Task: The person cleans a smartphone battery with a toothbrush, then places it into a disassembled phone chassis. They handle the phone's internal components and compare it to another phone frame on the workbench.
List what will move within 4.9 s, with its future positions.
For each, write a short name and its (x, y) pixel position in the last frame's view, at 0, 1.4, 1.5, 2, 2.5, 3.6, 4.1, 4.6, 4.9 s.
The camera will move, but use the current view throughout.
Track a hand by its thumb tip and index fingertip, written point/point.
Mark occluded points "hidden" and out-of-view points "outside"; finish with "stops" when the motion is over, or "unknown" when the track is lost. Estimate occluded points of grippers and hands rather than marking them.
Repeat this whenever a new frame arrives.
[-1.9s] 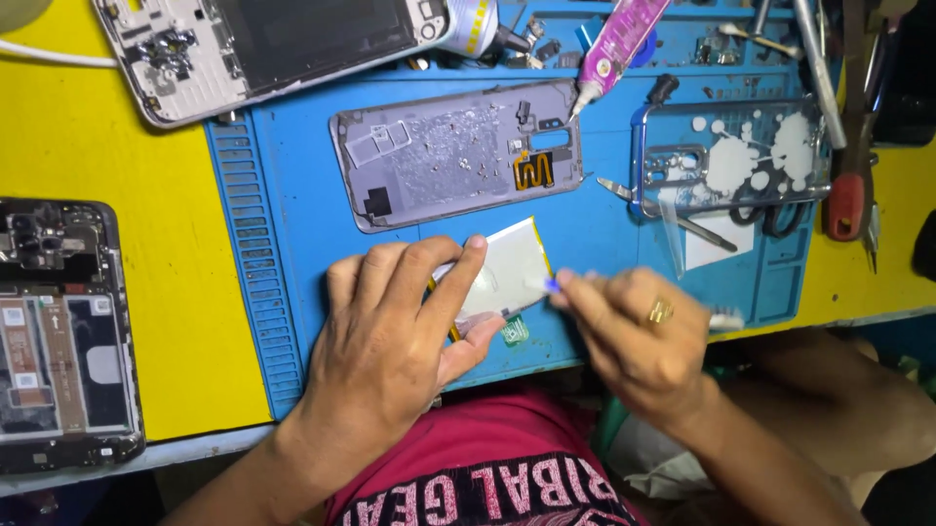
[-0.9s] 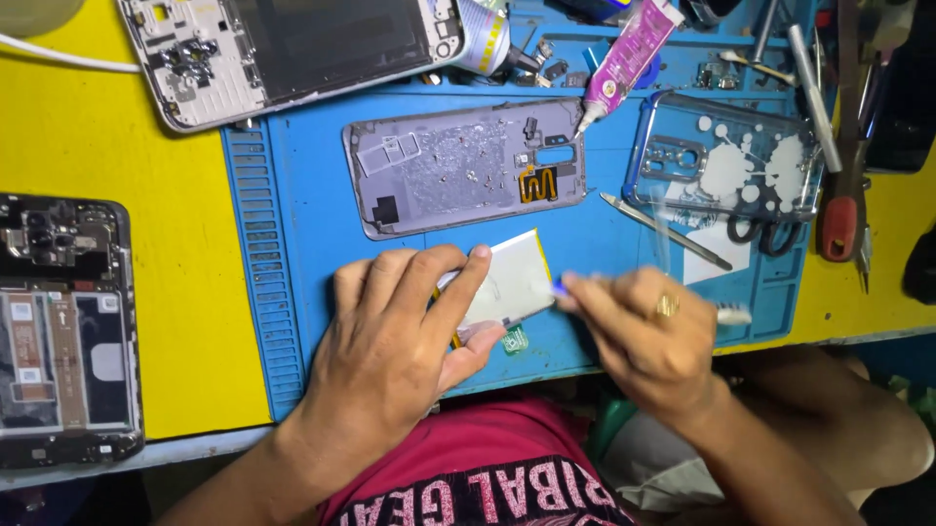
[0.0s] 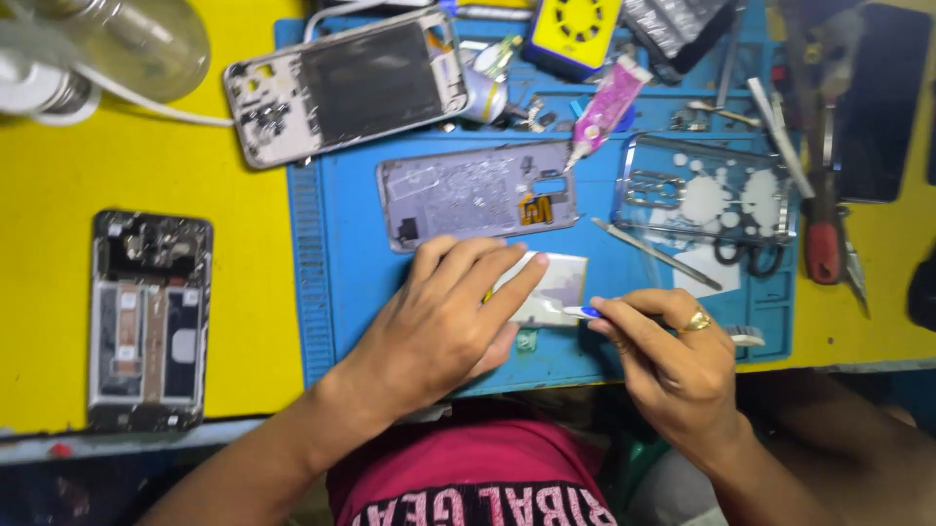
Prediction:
silver phone battery with yellow edges: (538, 289) (527, 285) (525, 287) (524, 288) (526, 288) (570, 313) (508, 315) stops
white and blue toothbrush: (665, 324) (592, 312) (595, 279) (594, 290) (601, 282) (645, 336) (618, 345) (590, 296) (582, 297)
left hand: (506, 324)/(535, 268) (486, 341)/(483, 312) (488, 338)/(484, 313) (483, 340)/(481, 314) (486, 341)/(485, 316) (496, 320)/(486, 256) (490, 362)/(490, 330) (492, 358)/(493, 334) (496, 356)/(489, 331)
right hand: (599, 318)/(597, 299) (523, 303)/(519, 275) (525, 279)/(522, 256) (526, 282)/(522, 259) (531, 274)/(529, 255) (539, 341)/(611, 278) (558, 342)/(547, 295) (510, 298)/(507, 281) (501, 298)/(498, 276)

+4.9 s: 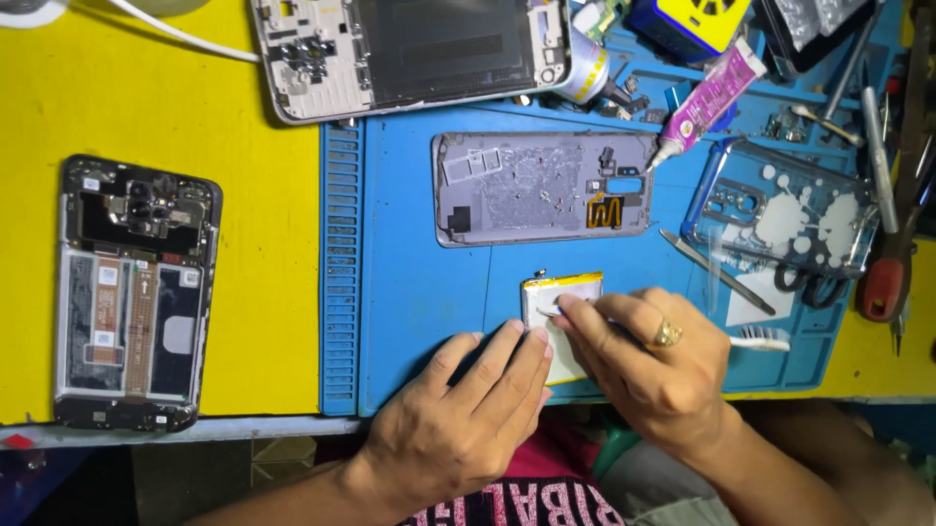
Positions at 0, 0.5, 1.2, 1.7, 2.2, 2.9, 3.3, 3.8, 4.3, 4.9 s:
silver phone battery with yellow edges: (565, 329) (565, 328) (568, 329) (570, 328) (566, 331) (569, 330) (572, 329) (594, 354) (601, 369) (578, 343)
white and blue toothbrush: (665, 327) (658, 324) (678, 319) (670, 323) (672, 346) (701, 391) (719, 389) (833, 364) (873, 417) (718, 412)
left hand: (554, 380)/(547, 349) (559, 385)/(546, 353) (554, 381)/(549, 353) (552, 382)/(544, 364) (550, 385)/(533, 366) (550, 382)/(544, 366) (553, 381)/(544, 371) (568, 408)/(586, 387) (630, 434)/(601, 440) (526, 405)/(537, 382)
right hand: (562, 311)/(565, 287) (552, 310)/(557, 288) (564, 308)/(570, 283) (555, 315)/(556, 293) (572, 331)/(574, 308) (602, 368)/(608, 349) (613, 368)/(623, 350) (694, 297)/(716, 282) (764, 349)/(798, 335) (606, 393)/(608, 370)

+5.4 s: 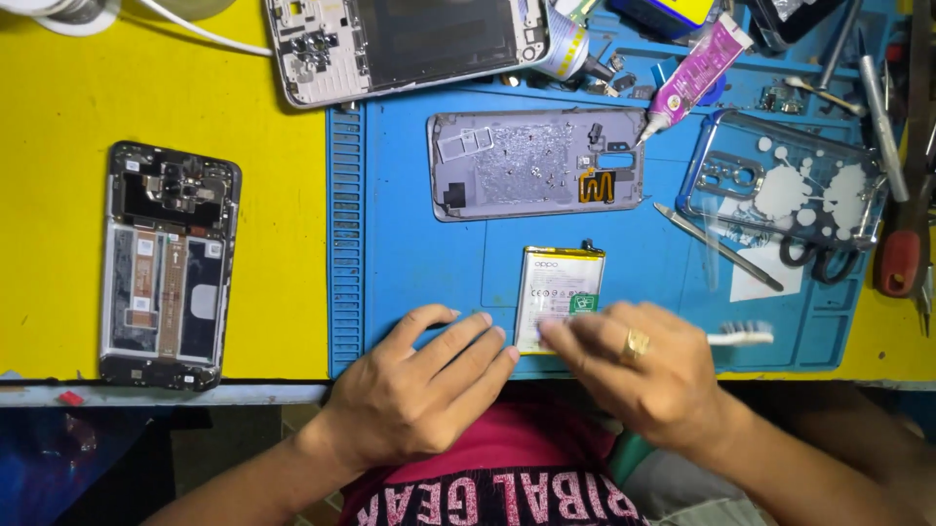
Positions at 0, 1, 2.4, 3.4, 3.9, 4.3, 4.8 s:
silver phone battery with yellow edges: (559, 300) (556, 298) (589, 351) (587, 400) (587, 418) (610, 343) (600, 324)
white and blue toothbrush: (654, 338) (657, 335) (759, 236) stops
black phone chassis with circuit board: (170, 266) (170, 266) (170, 266) (170, 266) (170, 266) (170, 266) (200, 289)
left hand: (506, 367)/(510, 356) (503, 363)/(508, 358) (559, 378)/(605, 383) (538, 377)/(578, 391) (547, 415)/(571, 414) (360, 350)/(250, 260) (150, 375)/(103, 330)
right hand: (555, 334)/(548, 315) (556, 344)/(555, 322) (581, 368)/(594, 310) (606, 385)/(587, 392) (584, 412)/(585, 398) (611, 342)/(615, 325) (605, 326)/(612, 299)

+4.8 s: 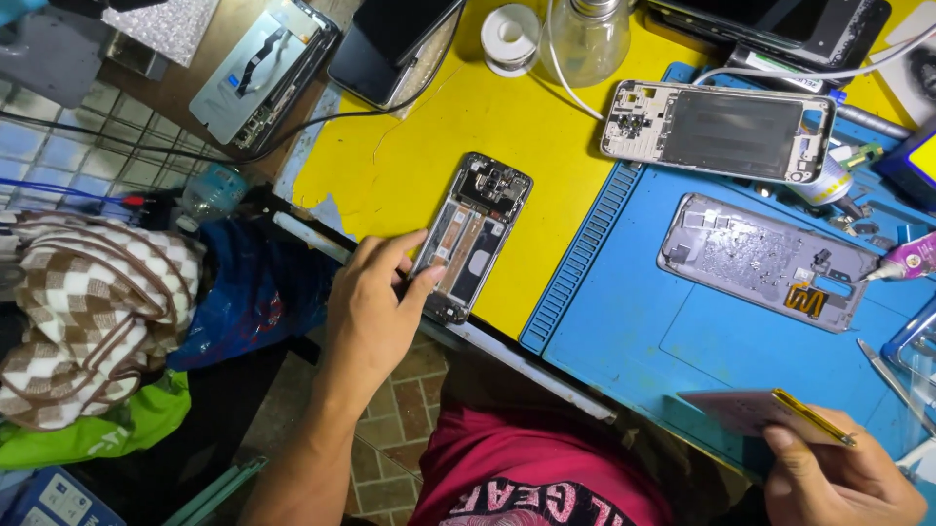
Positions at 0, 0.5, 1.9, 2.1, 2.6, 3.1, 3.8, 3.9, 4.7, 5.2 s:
silver phone battery with yellow edges: (763, 415) (778, 417) (720, 416) (717, 413) (716, 411) (712, 414) (711, 414) (714, 414) (697, 417) (706, 424)
black phone chassis with circuit board: (471, 238) (460, 279) (718, 383) (718, 384) (717, 382) (714, 383) (713, 388) (713, 388) (701, 392) (712, 403)
left hand: (436, 271)/(422, 233) (431, 282)/(416, 252) (700, 402)/(710, 388) (701, 404)/(710, 391) (697, 400)/(708, 388) (693, 400)/(700, 393) (693, 402)/(685, 407) (692, 401)/(675, 410) (691, 397)/(699, 396) (708, 405)/(702, 407)
right hand: (768, 418)/(784, 399) (791, 412)/(829, 398) (750, 424)/(770, 391) (745, 423)/(768, 389) (744, 420)/(767, 386) (741, 422)/(762, 390) (735, 432)/(784, 411) (737, 431)/(786, 420) (743, 425)/(756, 391) (751, 434)/(758, 403)

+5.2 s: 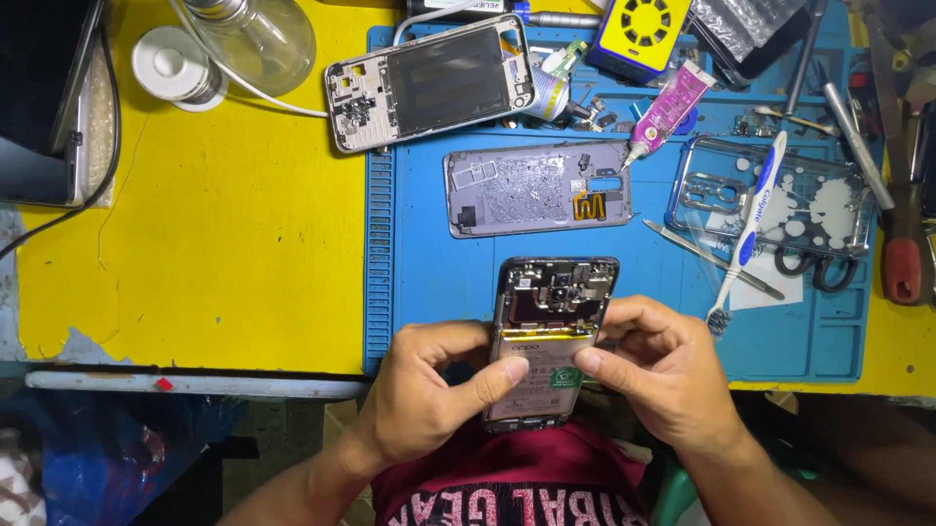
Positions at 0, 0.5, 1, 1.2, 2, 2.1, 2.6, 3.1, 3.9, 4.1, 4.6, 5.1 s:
silver phone battery with yellow edges: (538, 376) (541, 385) (541, 393) (541, 394) (543, 398) (540, 395) (543, 398) (543, 402) (556, 419) (552, 415) (557, 405) (553, 404)
black phone chassis with circuit board: (547, 345) (549, 351) (553, 363) (553, 363) (556, 367) (552, 364) (552, 366) (555, 371) (563, 390) (558, 387) (563, 378) (556, 379)
left hand: (520, 365)/(525, 364) (524, 354)/(491, 391) (536, 366)/(496, 395) (536, 367)/(499, 395) (542, 373)/(508, 399) (538, 368)/(499, 397) (533, 370)/(506, 394) (538, 379)/(509, 400) (546, 395)/(503, 422) (541, 384)/(521, 410) (544, 372)/(532, 400) (540, 372)/(559, 352)
right hand: (583, 360)/(581, 327) (587, 363)/(584, 331) (601, 350)/(572, 320) (590, 347)/(569, 321) (584, 349)/(570, 327) (585, 348)/(565, 320) (590, 360)/(548, 340) (588, 365)/(554, 349) (587, 372)/(616, 395) (582, 377)/(555, 366) (571, 435)/(564, 395) (580, 430)/(565, 393)

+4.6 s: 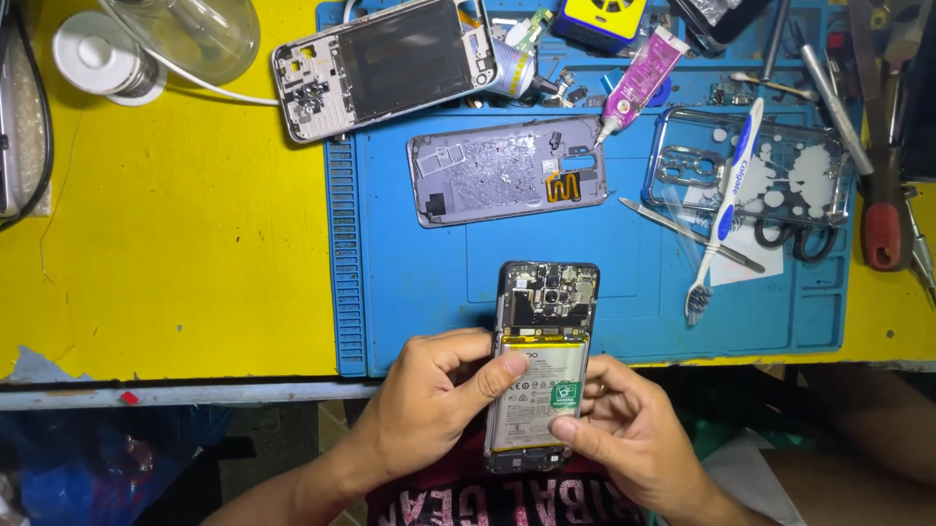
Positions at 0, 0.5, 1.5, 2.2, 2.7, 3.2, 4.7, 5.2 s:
silver phone battery with yellow edges: (538, 394) (533, 395) (563, 388) (628, 364) (636, 360) (682, 335) (607, 287) (606, 289)
black phone chassis with circuit board: (543, 367) (536, 368) (567, 360) (630, 339) (638, 333) (695, 295) (611, 250) (611, 251)
silver phone frame with dark panel: (385, 66) (385, 66) (385, 66) (377, 65) (378, 93) (490, 296) (485, 306) (484, 301)
left hand: (522, 363)/(512, 391) (517, 363)/(537, 341) (540, 360)/(539, 369) (361, 135)/(364, 117) (353, 152)/(363, 147) (465, 324)/(459, 360) (469, 295)/(461, 305) (473, 267)/(478, 269)
right hand: (553, 424)/(546, 383) (562, 419)/(547, 382) (585, 387)/(575, 340) (642, 365)/(631, 309) (649, 361)/(642, 302) (697, 344)/(689, 270) (618, 294)/(618, 232) (621, 293)/(621, 238)

